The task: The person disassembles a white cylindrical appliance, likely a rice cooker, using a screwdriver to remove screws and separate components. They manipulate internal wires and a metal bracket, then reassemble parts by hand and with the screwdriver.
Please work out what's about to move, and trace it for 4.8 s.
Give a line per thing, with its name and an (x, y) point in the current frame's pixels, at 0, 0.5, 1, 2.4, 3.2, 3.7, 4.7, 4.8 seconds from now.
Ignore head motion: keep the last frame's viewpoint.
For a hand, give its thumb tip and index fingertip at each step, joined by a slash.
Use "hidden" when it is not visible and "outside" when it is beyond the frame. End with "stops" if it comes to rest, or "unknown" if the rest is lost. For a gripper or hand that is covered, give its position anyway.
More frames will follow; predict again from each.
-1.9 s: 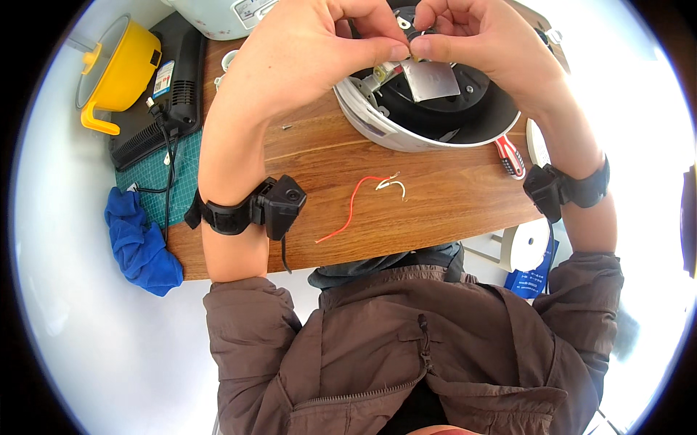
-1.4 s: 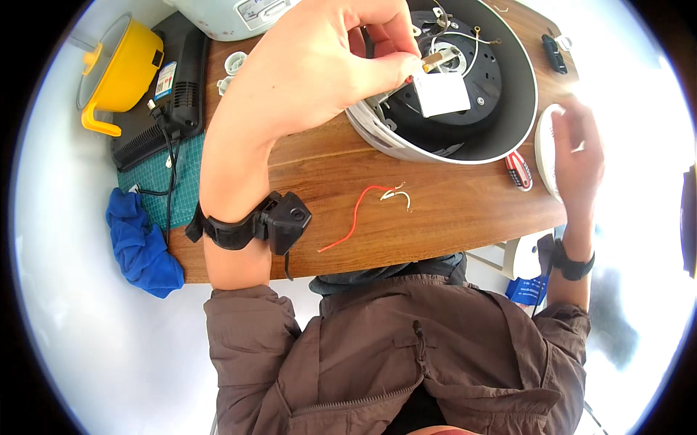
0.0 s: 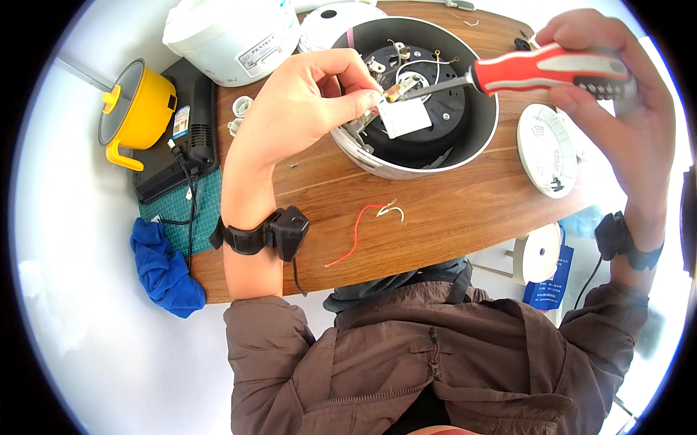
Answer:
red and grey screwdriver: (521, 74) (490, 53) (481, 58) (388, 35) (380, 58) (379, 52) (363, 60) (365, 59)
square metal bracket plate: (404, 116) (406, 116) (404, 118) (405, 114) (411, 106) stops
left hand: (371, 101)/(371, 97) (373, 102)/(375, 96) (371, 102)/(371, 97) (375, 123)/(364, 98) (379, 113)/(370, 97) (379, 112)/(368, 96) (381, 108)/(371, 90) (382, 108)/(372, 89)
right hand: (563, 97)/(553, 35) (536, 82)/(511, 17) (531, 82)/(508, 18) (514, 41)/outside (513, 35)/outside (515, 36)/outside (515, 24)/outside (513, 24)/outside

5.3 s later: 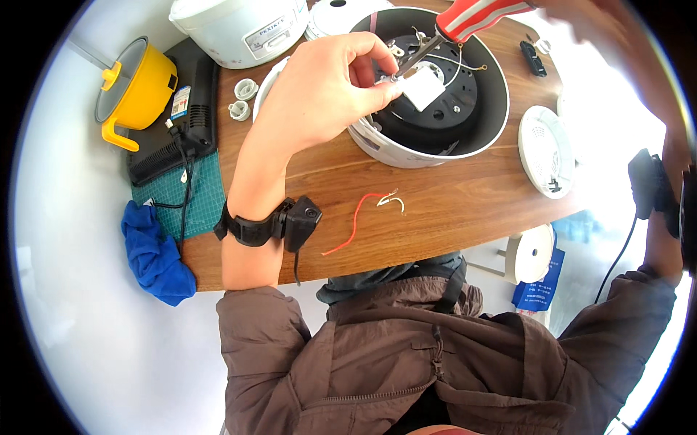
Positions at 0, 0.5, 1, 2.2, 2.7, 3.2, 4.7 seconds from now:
red and grey screwdriver: (460, 22) (467, 28) (459, 23) hidden (479, 22) (480, 22) (589, 48)
left hand: (393, 92)/(386, 75) (400, 94)/(392, 76) (398, 94)/(390, 76) (395, 95)/(391, 75) (393, 100)/(388, 77) (384, 100)/(380, 80) (420, 124)/(403, 74)

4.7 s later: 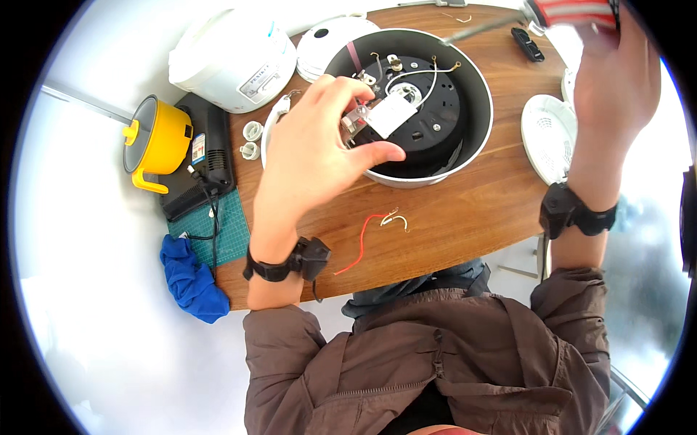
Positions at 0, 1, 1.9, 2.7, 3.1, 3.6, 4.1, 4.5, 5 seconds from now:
red and grey screwdriver: (544, 13) (504, 103) (497, 155) (487, 165) stops
red and white wires: (374, 225) (374, 225) (382, 226) (358, 214) (291, 160) (300, 130) (382, 80) (410, 64) (422, 57)
square metal bracket plate: (390, 114) (395, 107) (406, 104) stops
left hand: (392, 146)/(367, 102) (384, 138)/(381, 100) (385, 217)/(380, 211) (356, 204)/(355, 200) (256, 142)/(277, 129) (265, 110)/(281, 97) (357, 61)/(365, 52) (395, 53)/(386, 38) (395, 47)/(395, 28)

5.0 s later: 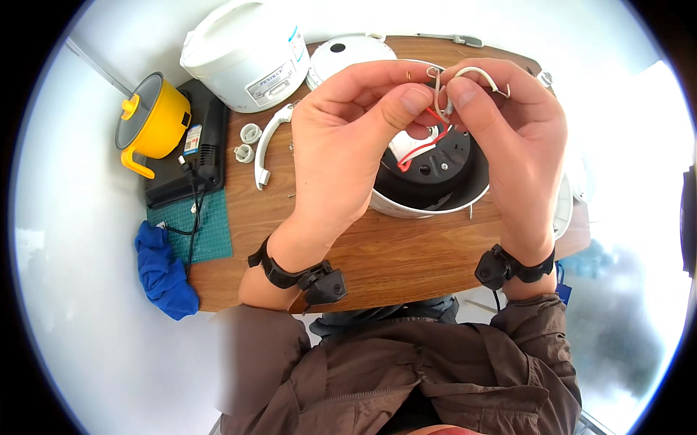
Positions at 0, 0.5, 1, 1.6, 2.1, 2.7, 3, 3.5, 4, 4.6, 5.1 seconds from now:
red and white wires: (444, 111) (444, 115) (443, 131) (463, 132) (480, 141) (510, 253) (518, 248) outside (371, 2) (377, 32) (382, 36)
left hand: (420, 94)/(423, 72) (424, 102)/(428, 75) (417, 126)/(417, 105) (426, 132)/(442, 111) (446, 145)/(463, 129) (490, 243)/(513, 240) (491, 238)/(502, 242) (290, 99)/(282, 84) (336, 8)/(349, 0) (382, 15)/(358, 6) (390, 27)/(367, 12)
right hand: (456, 90)/(446, 77) (452, 100)/(440, 97) (429, 156)/(437, 116) (463, 145)/(475, 140) (464, 160)/(477, 158) (479, 260)/(492, 242) (470, 254)/(481, 234) (491, 149)/(495, 131) (474, 77)/(464, 66) (400, 28)/(392, 8) (403, 30)/(390, 11)

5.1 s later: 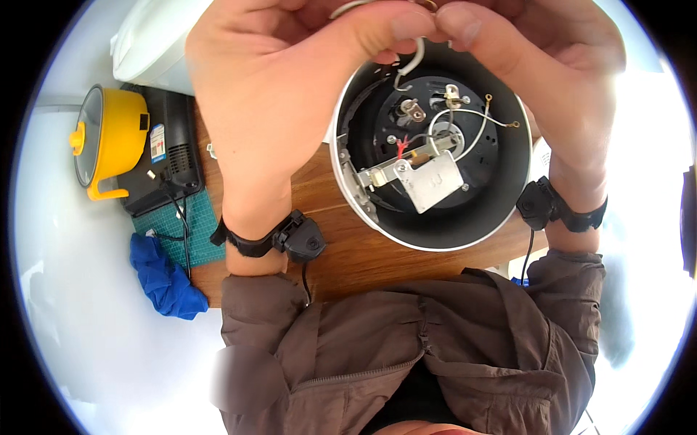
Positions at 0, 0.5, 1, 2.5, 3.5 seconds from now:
red and white wires: (417, 41) (426, 31) (441, 27) (437, 130) (365, 99)
left hand: (428, 15)/outside (419, 30)/outside (429, 28)/(429, 7) (565, 267)/(546, 238) (486, 235)/(469, 207)
right hand: (450, 23)/outside (455, 17)/(443, 2) (480, 24)/(471, 17) (558, 152)/(554, 133) (568, 182)/(563, 163)

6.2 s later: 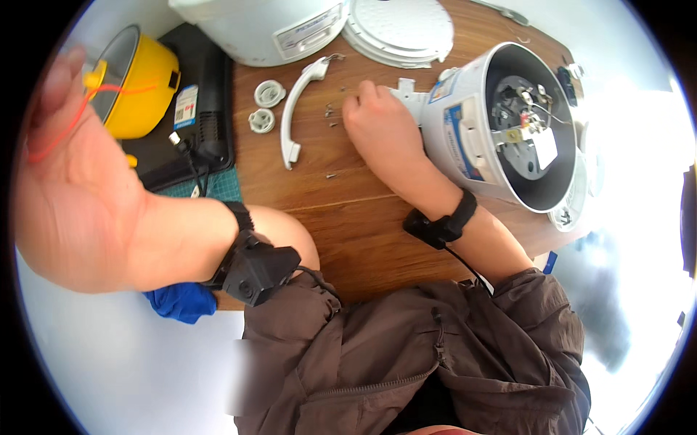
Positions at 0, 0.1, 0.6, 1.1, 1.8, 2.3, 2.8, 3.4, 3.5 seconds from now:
red and white wires: hidden (74, 116) outside (496, 74) (492, 82) (559, 91) (566, 118) (579, 141) (592, 147)
small metal screw: hidden hidden hidden hidden hidden (569, 108) (575, 119) (591, 137) (592, 141)
right hand: (360, 116)/(361, 114) (359, 121)/(360, 118) (375, 231)/(379, 219) (574, 201)/(592, 192) (551, 112)/(554, 102) (569, 123)/(582, 114) (569, 135)/(587, 129) (582, 147)/(598, 136) (582, 149)/(599, 138)

